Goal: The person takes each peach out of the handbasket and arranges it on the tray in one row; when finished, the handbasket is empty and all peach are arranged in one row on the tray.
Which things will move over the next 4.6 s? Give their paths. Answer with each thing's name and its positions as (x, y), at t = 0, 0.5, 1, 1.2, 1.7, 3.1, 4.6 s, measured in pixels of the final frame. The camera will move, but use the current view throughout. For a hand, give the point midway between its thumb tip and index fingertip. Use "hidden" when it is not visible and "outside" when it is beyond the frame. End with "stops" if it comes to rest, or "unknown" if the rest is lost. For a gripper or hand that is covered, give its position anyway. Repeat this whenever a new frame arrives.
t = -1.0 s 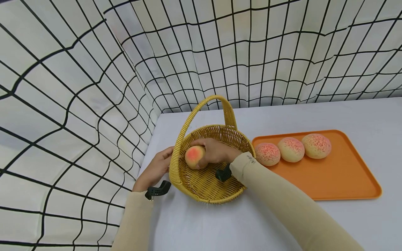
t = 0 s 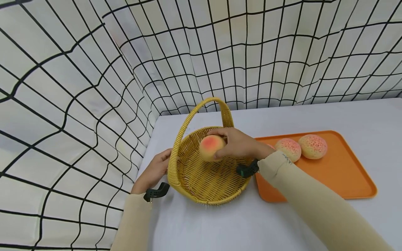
yellow peach with a red blush: (212, 148) (230, 144) (259, 136) (271, 134) (300, 130) (339, 134) (337, 141)
right hand: (202, 146) (221, 141) (248, 132) (260, 130) (289, 125) (329, 128) (327, 135)

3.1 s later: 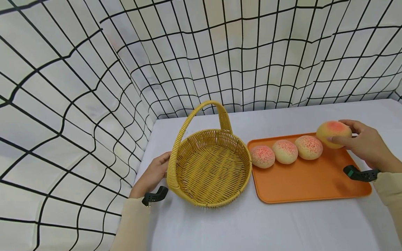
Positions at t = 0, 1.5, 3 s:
left hand: (171, 155) (172, 156) (167, 126)
right hand: (324, 129) (323, 136) (334, 119)

